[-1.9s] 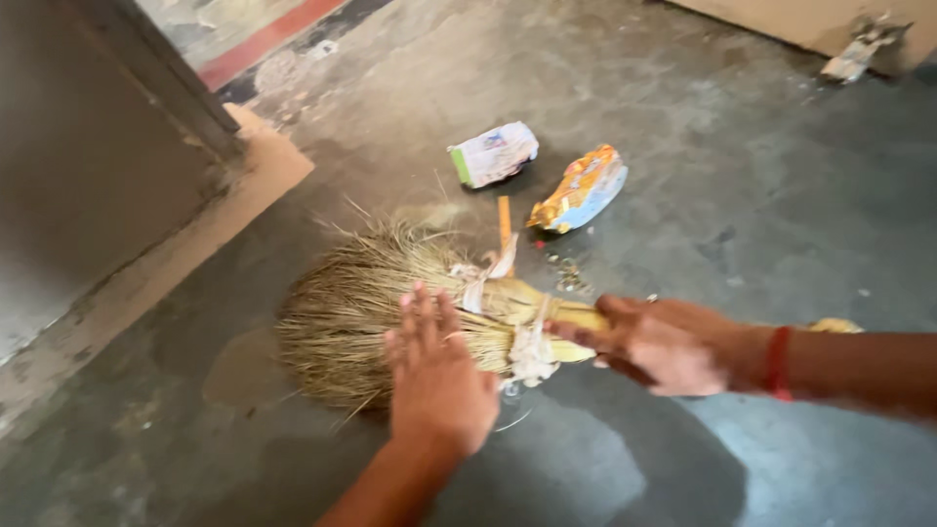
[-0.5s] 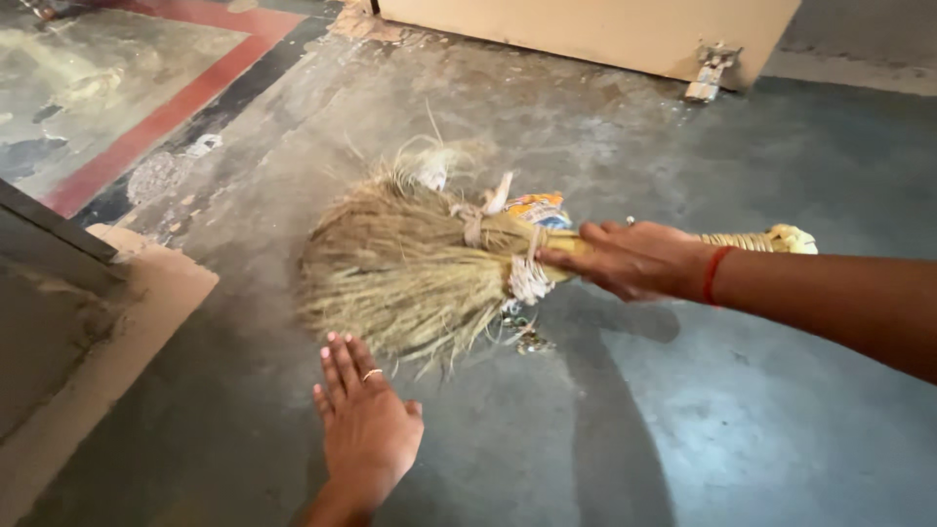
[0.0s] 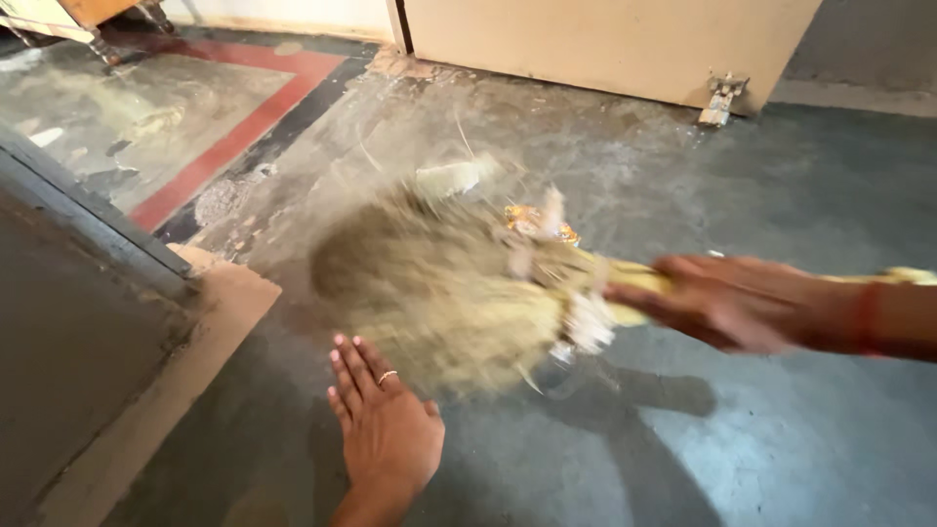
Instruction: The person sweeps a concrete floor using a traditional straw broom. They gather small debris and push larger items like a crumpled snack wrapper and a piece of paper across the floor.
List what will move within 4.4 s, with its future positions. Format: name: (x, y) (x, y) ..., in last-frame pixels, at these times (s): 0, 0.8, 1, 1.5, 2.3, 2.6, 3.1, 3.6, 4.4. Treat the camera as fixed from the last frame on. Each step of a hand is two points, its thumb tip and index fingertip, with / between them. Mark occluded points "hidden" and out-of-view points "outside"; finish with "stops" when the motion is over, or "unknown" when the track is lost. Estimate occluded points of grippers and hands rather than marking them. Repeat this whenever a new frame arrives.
straw broom: (534, 293) (527, 255) (526, 245) (654, 344) (626, 326) (678, 391) (584, 380) (691, 355) (561, 313)
crumpled orange snack wrapper: (539, 225) (528, 193) (533, 181) (549, 190) (549, 190) (539, 195) (536, 187) (498, 178) (498, 178)
small orange stick: (502, 309) (502, 309) (502, 309) (502, 309) (457, 217) (455, 226) stops
left hand: (428, 401)/(353, 342) (453, 370)/(385, 315) (487, 358)/(412, 298) (583, 376)/(506, 301) (558, 366)/(503, 284) (591, 375)/(562, 279) (580, 369)/(559, 275) (617, 341)/(593, 258) (577, 331)/(562, 253)
right hand: (677, 312)/(602, 296) (631, 240)/(581, 239) (633, 252)/(581, 241) (801, 298)/(722, 314) (751, 409)/(705, 344) outside/(779, 504) (623, 525)/(683, 480) (635, 475)/(719, 436) (565, 438)/(604, 379)

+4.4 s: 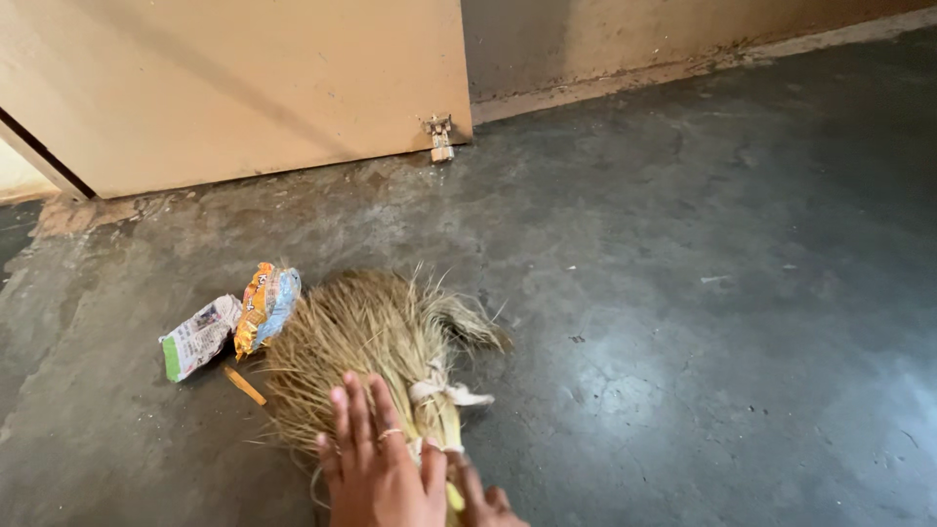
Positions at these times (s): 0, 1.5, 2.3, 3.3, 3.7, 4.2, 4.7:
straw broom: (410, 403) (430, 389) (501, 336) (574, 310) (489, 360) (597, 310) (511, 363)
left hand: (426, 436)/(367, 369) (430, 434)/(367, 373) (466, 432)/(414, 358) (508, 440)/(470, 359) (477, 396)/(446, 340) (475, 371)/(444, 311) (467, 408)/(433, 339)
right hand: (480, 526)/(482, 440) (488, 500)/(471, 409) (537, 446)/(546, 368) (592, 417)/(610, 337) (525, 475)/(524, 384) (602, 406)/(625, 330) (537, 489)/(544, 396)

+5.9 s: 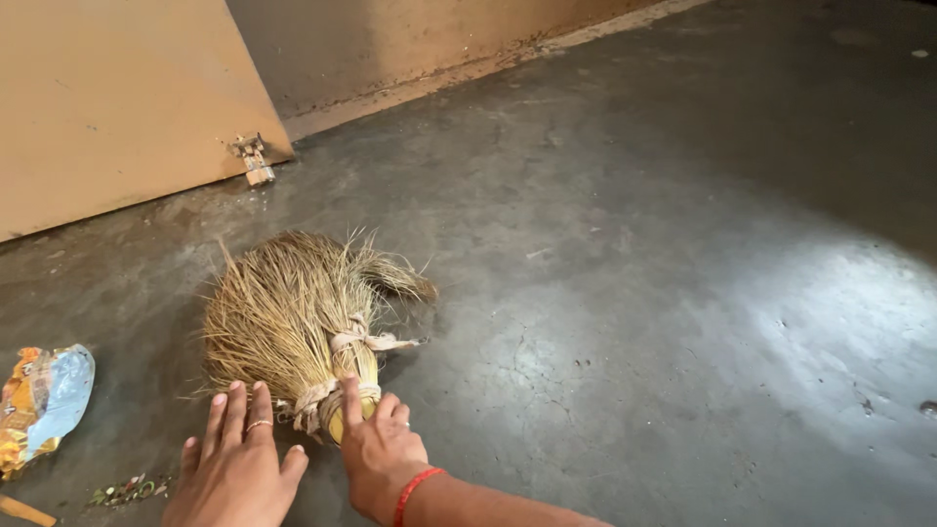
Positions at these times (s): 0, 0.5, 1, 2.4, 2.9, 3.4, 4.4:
straw broom: (319, 363) (343, 364) (438, 258) hidden (472, 351) (339, 363) (360, 361)
left hand: (300, 446)/(251, 383) (295, 442)/(247, 377) (303, 441)/(259, 377) (335, 410)/(299, 346) (401, 383)/(369, 310) (324, 441)/(260, 391) (352, 443)/(284, 399)
right hand: (369, 483)/(364, 378) (409, 481)/(427, 391) (471, 393)/(492, 318) unknown

